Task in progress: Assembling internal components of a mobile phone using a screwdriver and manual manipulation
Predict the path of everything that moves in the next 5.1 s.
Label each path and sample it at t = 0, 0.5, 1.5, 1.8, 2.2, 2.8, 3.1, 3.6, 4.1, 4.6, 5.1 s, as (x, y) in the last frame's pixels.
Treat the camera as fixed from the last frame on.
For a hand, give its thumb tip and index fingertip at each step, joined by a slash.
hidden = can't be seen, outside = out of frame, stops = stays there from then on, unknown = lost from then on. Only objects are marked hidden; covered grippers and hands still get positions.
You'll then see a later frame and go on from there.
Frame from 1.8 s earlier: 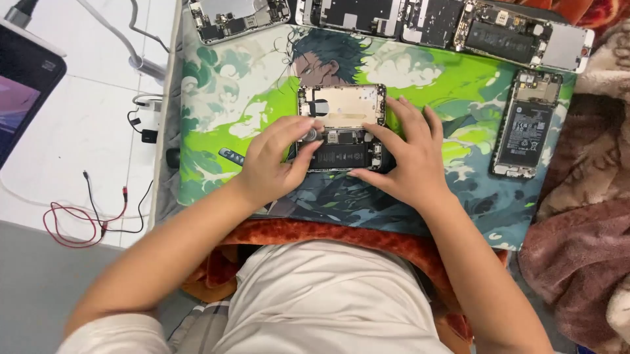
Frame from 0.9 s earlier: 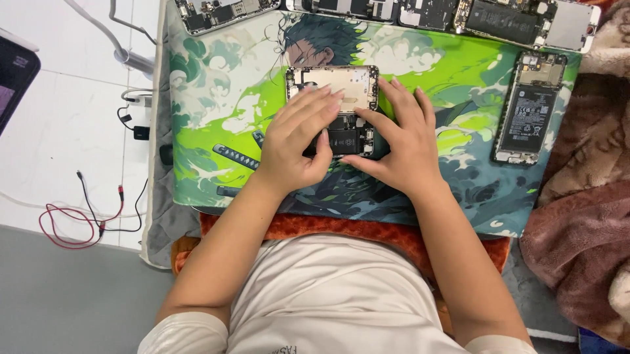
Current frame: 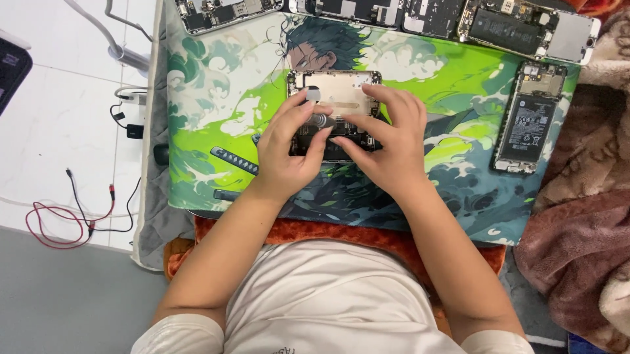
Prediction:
small silver precision screwdriver: (318, 121) (341, 117) (339, 117) (354, 123) (347, 125) (340, 131) (332, 126) (352, 132) (357, 133) (363, 134) (340, 129)
left hand: (330, 126)/(313, 101) (344, 122)/(345, 99) (341, 122)/(344, 97) (343, 139)/(375, 125) (331, 140)/(364, 122) (348, 138)/(335, 112) (340, 132)/(322, 107) (355, 138)/(359, 119) (354, 149)/(382, 139) (345, 151)/(374, 136) (346, 135)/(336, 110)
right hand: (335, 133)/(343, 117) (425, 111)/(410, 136) (374, 122)/(374, 124) (374, 119)/(374, 123) (375, 118)/(371, 122) (361, 133)/(362, 136) (374, 123)/(371, 124) (375, 125)/(378, 128) (371, 126)/(373, 131) (371, 123)/(371, 127) (366, 134)/(367, 136)

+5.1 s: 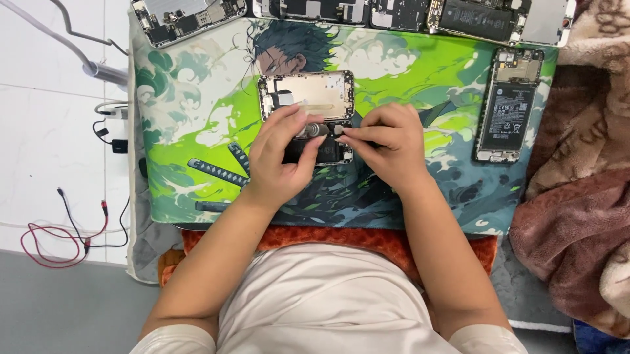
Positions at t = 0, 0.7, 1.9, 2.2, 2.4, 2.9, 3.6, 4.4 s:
small silver precision screwdriver: (315, 130) (316, 129) (338, 144) (348, 152) (346, 151) (343, 148) (337, 143) hidden
left hand: (323, 135)/(307, 112) (327, 134)/(310, 112) (338, 149)/(345, 132) (340, 161)/(373, 155) (333, 163)/(362, 145) (337, 154)/(360, 144) (340, 148)/(347, 128) (338, 157)/(360, 144)
right hand: (345, 132)/(346, 135) (377, 112)/(366, 138) (352, 123)/(354, 127) (352, 122)/(352, 127) (351, 124)/(352, 126) (356, 122)/(353, 127) (349, 129)/(353, 131) (352, 128)/(350, 130)

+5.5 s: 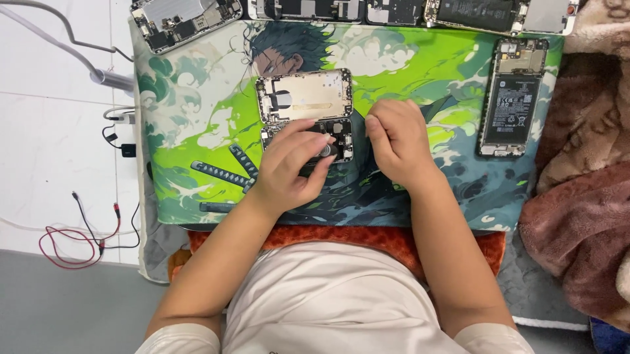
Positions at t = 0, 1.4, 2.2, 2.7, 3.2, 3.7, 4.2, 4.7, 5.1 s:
small silver precision screwdriver: (325, 150) (335, 169) (299, 133) (328, 157) hidden hidden hidden (340, 154) (315, 152)
left hand: (333, 153)/(328, 136) (332, 175)/(357, 173) (307, 141)/(283, 111) (332, 160)/(336, 143) (334, 160)/(339, 147) (334, 161)/(338, 148) (331, 176)/(354, 169) (325, 168)/(349, 159) (320, 156)/(316, 135)
right hand: (369, 111)/(370, 135) (346, 124)/(350, 130) (345, 123)/(349, 127) (343, 128)/(347, 132) (342, 130)/(348, 134) (341, 129)/(346, 134) (341, 129)/(348, 135) (340, 129)/(347, 136) (342, 129)/(343, 132)

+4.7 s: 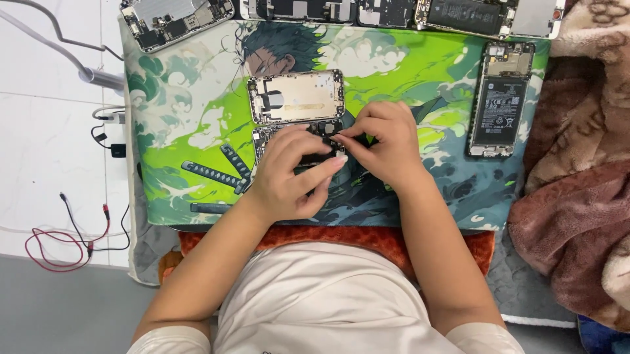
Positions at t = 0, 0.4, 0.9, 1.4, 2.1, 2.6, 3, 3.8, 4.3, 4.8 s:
small silver precision screwdriver: (340, 154) (315, 152) (324, 156) hidden hidden hidden hidden hidden (327, 158) (329, 158)
left hand: (324, 169)/(349, 160) (319, 157)/(316, 135) (327, 157)/(333, 141) (330, 161)/(338, 148) (332, 164)/(349, 159) (331, 161)/(345, 151) (331, 164)/(347, 156) (332, 164)/(345, 152) (331, 161)/(335, 144) (333, 160)/(338, 143)

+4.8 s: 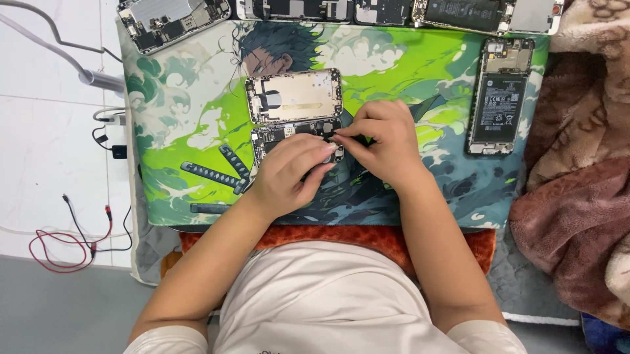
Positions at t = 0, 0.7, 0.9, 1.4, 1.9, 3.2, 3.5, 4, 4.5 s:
small silver precision screwdriver: (327, 158) (330, 172) hidden hidden hidden hidden (323, 157) (321, 166) (324, 168)
left hand: (331, 160)/(336, 144) (325, 184)/(354, 175) (324, 186)/(362, 182) (323, 179)/(354, 168) (327, 164)/(339, 152) (325, 158)/(327, 139) (329, 159)/(330, 141) (326, 165)/(330, 151) (330, 177)/(350, 173)

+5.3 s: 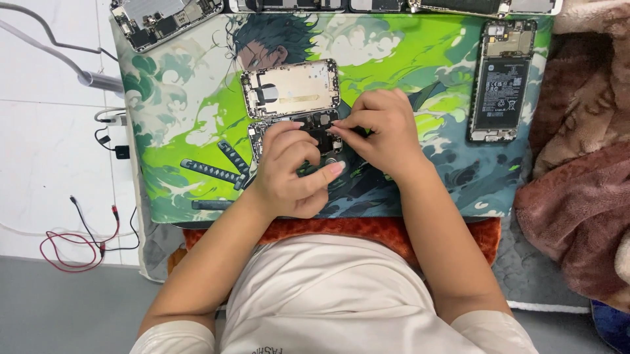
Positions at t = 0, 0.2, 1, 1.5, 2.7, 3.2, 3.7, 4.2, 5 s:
small silver precision screwdriver: (331, 162) (328, 159) (319, 147) (320, 146) (344, 182) (317, 149) (321, 151) (340, 170) (291, 132)
left hand: (322, 173)/(347, 169) (328, 171)/(349, 162) (326, 150)/(324, 127) (327, 150)/(325, 126) (348, 178)/(362, 191) (325, 154)/(311, 135) (332, 155)/(323, 137) (344, 177)/(360, 177) (300, 140)/(275, 112)

